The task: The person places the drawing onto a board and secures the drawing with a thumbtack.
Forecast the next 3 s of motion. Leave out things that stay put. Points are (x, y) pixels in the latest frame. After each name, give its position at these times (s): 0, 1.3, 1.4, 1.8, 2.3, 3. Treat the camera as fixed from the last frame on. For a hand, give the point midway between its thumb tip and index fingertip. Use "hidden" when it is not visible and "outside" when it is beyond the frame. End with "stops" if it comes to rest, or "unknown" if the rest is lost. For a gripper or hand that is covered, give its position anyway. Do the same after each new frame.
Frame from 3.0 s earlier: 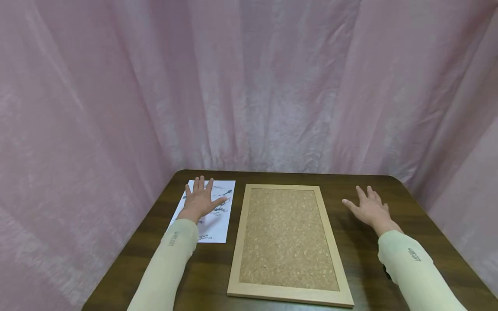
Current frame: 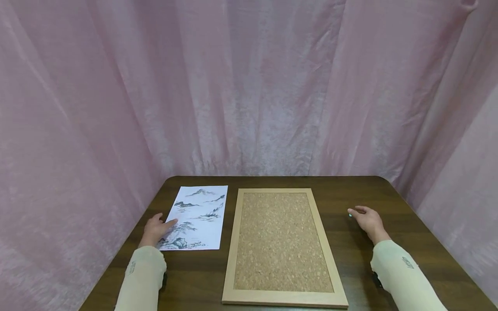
white paper with ink landscape drawing: (196, 216) (197, 216) (197, 216) (197, 215) (198, 220) (199, 196)
left hand: (166, 217) (168, 222) (168, 222) (168, 221) (165, 220) (168, 201)

